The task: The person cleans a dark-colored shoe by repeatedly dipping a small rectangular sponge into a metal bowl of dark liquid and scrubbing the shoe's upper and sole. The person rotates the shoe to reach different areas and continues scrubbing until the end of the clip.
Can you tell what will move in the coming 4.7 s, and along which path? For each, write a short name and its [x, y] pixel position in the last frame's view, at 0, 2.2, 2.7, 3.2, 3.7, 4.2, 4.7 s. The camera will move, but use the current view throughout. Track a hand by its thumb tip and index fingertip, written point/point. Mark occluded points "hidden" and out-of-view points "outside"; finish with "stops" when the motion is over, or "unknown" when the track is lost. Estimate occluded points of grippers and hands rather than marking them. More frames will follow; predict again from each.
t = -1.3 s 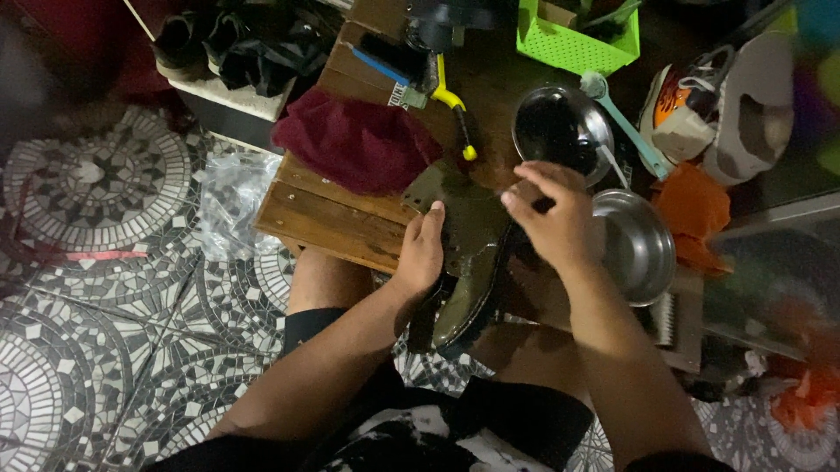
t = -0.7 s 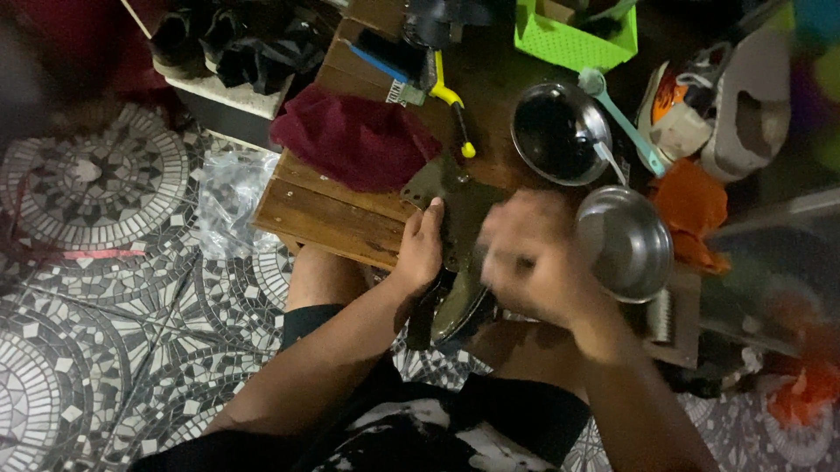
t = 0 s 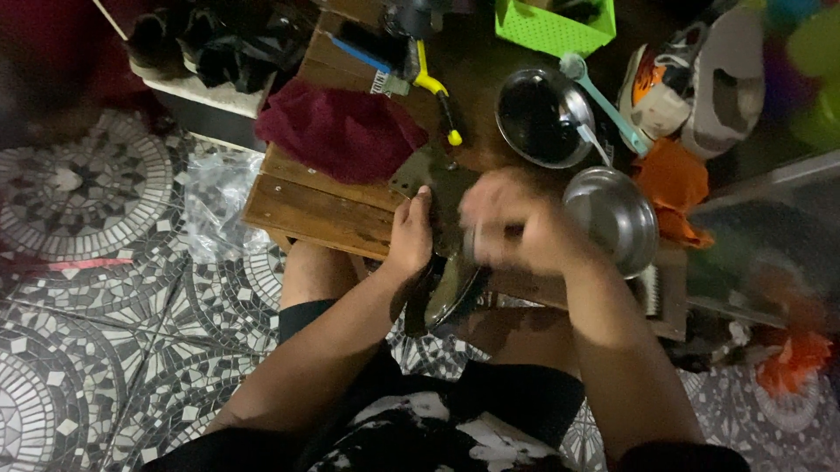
dark olive boot: [450, 233] [455, 226] [456, 227] [455, 216] [446, 223] [461, 227] [464, 227]
wooden block scrub brush: [479, 236] [469, 298] [468, 306] [472, 286] [481, 245] [534, 107] [534, 98]
left hand: [433, 190]/[428, 201] [427, 189]/[436, 202] [431, 187]/[444, 210] [431, 186]/[418, 197] [423, 190]/[422, 196] [421, 181]/[439, 201] [420, 178]/[454, 191]
right hand: [468, 245]/[468, 224] [455, 296]/[445, 264] [452, 327]/[437, 292] [469, 310]/[449, 281] [475, 263]/[467, 235] [513, 121]/[534, 78] [516, 115]/[546, 62]

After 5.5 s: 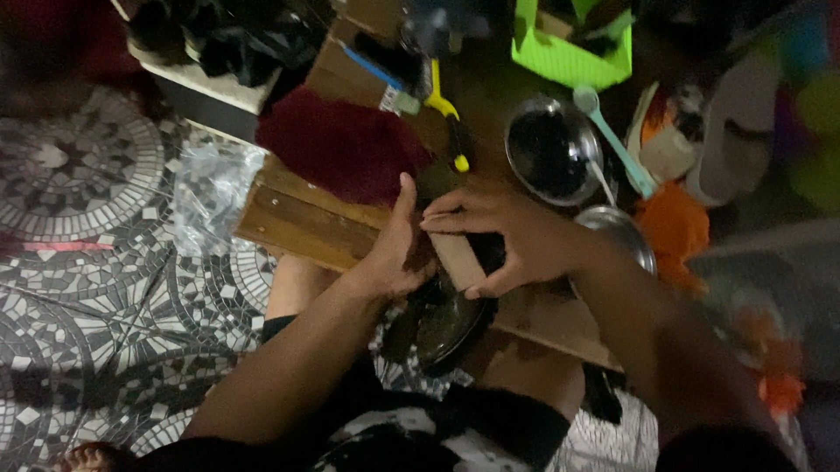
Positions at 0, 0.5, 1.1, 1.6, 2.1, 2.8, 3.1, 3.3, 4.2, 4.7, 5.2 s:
dark olive boot: [453, 299] [451, 298] [461, 250] [442, 277] [460, 276] [470, 258] [462, 253] [465, 266] [482, 282] [496, 269] [488, 298]
wooden block scrub brush: [457, 258] [470, 249] [455, 297] [488, 257] [503, 265] [489, 304] [476, 315] [529, 269] [570, 158] [539, 146] [510, 242]
left hand: [415, 163]/[473, 202] [437, 152]/[488, 197] [480, 141]/[518, 186] [495, 190]/[492, 202] [483, 186]/[475, 196] [468, 177]/[481, 193] [441, 191]/[472, 207] [440, 196]/[478, 208] [449, 219]/[467, 232] [441, 206]/[445, 269] [469, 193]/[481, 224]
right hand: [464, 287]/[422, 215] [460, 290]/[455, 201] [449, 315]/[459, 244] [459, 305]/[490, 231] [467, 308]/[502, 242] [474, 315]/[525, 257] [466, 334]/[500, 276] [492, 299]/[541, 241] [551, 155]/[579, 140] [530, 150]/[553, 116] [486, 258]/[535, 196]

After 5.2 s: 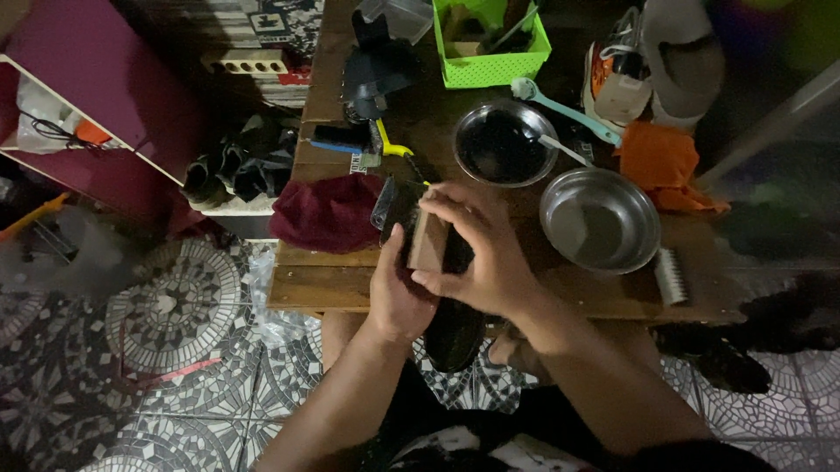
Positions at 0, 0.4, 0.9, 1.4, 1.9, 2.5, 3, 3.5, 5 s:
dark olive boot: [450, 288] [448, 269] [451, 270] [439, 260] [435, 248] [435, 246] [430, 241] [416, 236] [417, 231]
wooden block scrub brush: [428, 236] [463, 190] [462, 186] [476, 226] [466, 255] [485, 270] [480, 287] [474, 260] [516, 110]
left hand: [398, 211]/[424, 231] [390, 224]/[431, 216] [391, 217]/[440, 204] [371, 216]/[433, 205] [358, 224]/[423, 202] [353, 215]/[403, 193] [352, 212]/[402, 197] [329, 191]/[371, 185] [414, 244]/[433, 220]
right hand: [416, 255]/[431, 194] [438, 222]/[461, 165] [437, 221]/[461, 159] [452, 255]/[473, 196] [453, 281]/[476, 216] [467, 294]/[492, 235] [469, 322]/[484, 261] [469, 284]/[480, 224] [490, 122]/[505, 92]

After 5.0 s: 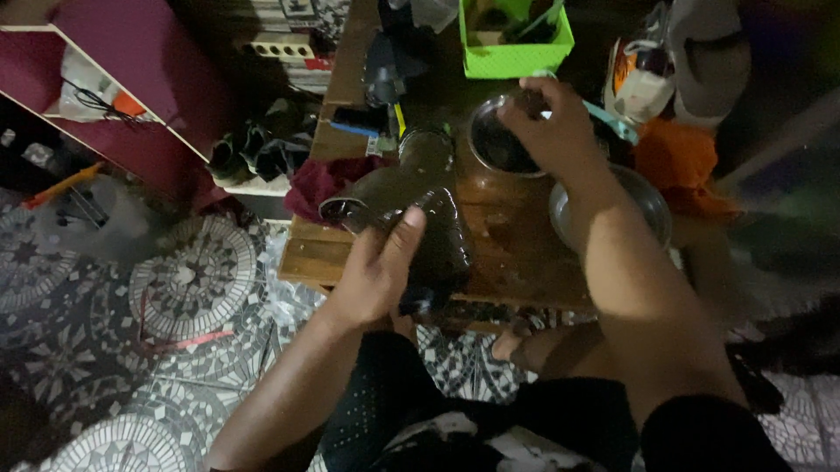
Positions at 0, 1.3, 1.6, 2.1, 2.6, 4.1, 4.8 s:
dark olive boot: [420, 210] [426, 219] [426, 235] [423, 236] [422, 229] [395, 228] [372, 199]
wooden block scrub brush: [528, 105] [466, 219] [473, 237] [462, 229] [469, 211] [454, 241] [516, 132]
left hand: [416, 221]/[436, 201] [382, 235]/[415, 209] [358, 249]/[389, 223] [345, 252]/[382, 224] [352, 245]/[404, 209] [318, 234]/[376, 202] [280, 198]/[370, 173]
right hand: [501, 116]/[518, 88] [452, 257]/[463, 173] [462, 278]/[467, 191] [454, 256]/[469, 177] [451, 270]/[481, 185] [428, 296]/[440, 229] [504, 149]/[514, 100]

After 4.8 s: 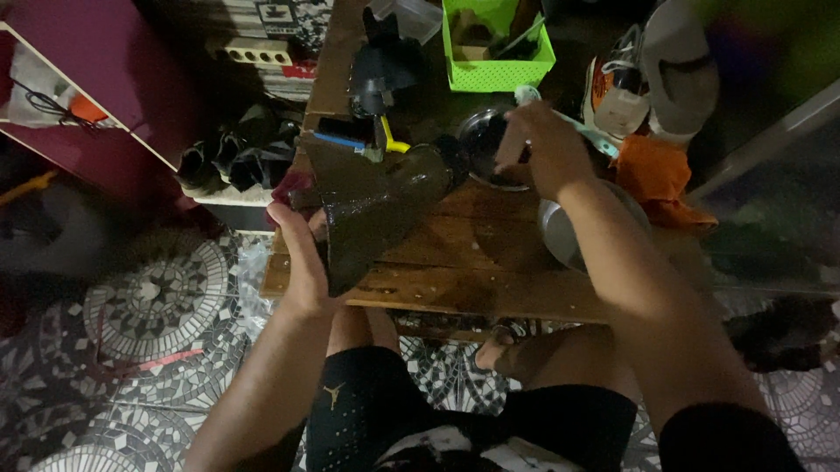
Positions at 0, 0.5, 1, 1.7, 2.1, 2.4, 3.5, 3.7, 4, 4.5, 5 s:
dark olive boot: [374, 210] [416, 221] [475, 286] [467, 303] [463, 290] [455, 281] [447, 268] [433, 281] [437, 280] [439, 263] [429, 264]
wooden block scrub brush: [512, 142] [512, 136] [525, 148] [522, 139] [521, 140] [526, 147] [448, 335] [450, 262] [455, 256] [445, 318] [448, 287]
left hand: [277, 209]/[371, 183] [405, 230]/[438, 231] [468, 266]/[464, 307] [471, 310]/[480, 305] [451, 313]/[465, 297] [438, 288]/[452, 281] [431, 246]/[437, 252] [424, 237]/[437, 235] [382, 271]/[434, 261] [406, 279]/[430, 262] [403, 276]/[428, 250]
right hand: [499, 158]/[510, 110] [490, 154]/[515, 109] [509, 166]/[532, 114] [502, 154]/[527, 112] [505, 151]/[531, 112] [511, 159]/[535, 118] [453, 365]/[429, 305] [442, 303]/[442, 238] [441, 290]/[454, 231] [442, 349]/[433, 290] [433, 317]/[444, 255]

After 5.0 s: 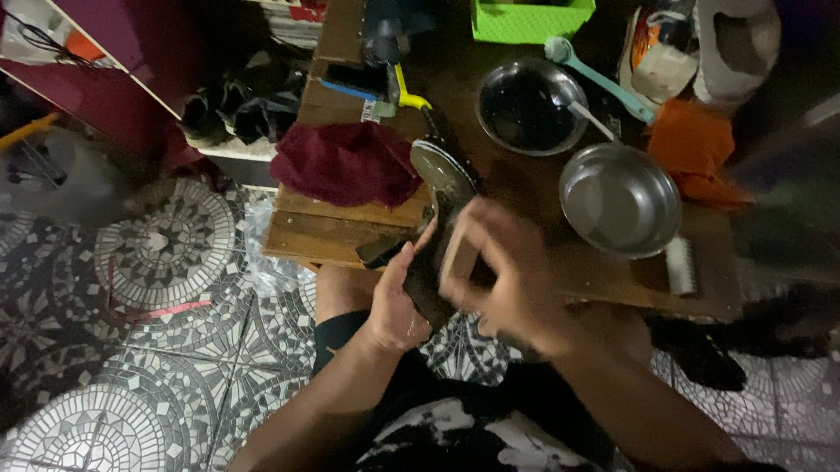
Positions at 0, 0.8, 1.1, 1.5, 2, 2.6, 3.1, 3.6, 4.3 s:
dark olive boot: [440, 233] [461, 236] [462, 231] [463, 233] [447, 237] [455, 251] [462, 247] [460, 237] [455, 241]
wooden block scrub brush: [458, 260] [449, 318] [450, 309] [451, 315] [474, 260] [526, 125] [592, 68] [528, 27] [533, 59]
left hand: [411, 244]/[439, 218] [410, 240]/[443, 215] [412, 240]/[442, 215] [408, 234]/[441, 211] [408, 237]/[444, 212] [398, 242]/[438, 220] [393, 240]/[459, 238] [402, 233]/[461, 232] [399, 236]/[457, 232]
right hand: [440, 290]/[456, 225] [439, 338]/[433, 279] [445, 332]/[438, 267] [440, 341]/[438, 277] [467, 294]/[462, 240] [507, 155]/[535, 86] [576, 90]/[602, 40] [507, 46]/[548, 17] [616, 56]/[645, 63]

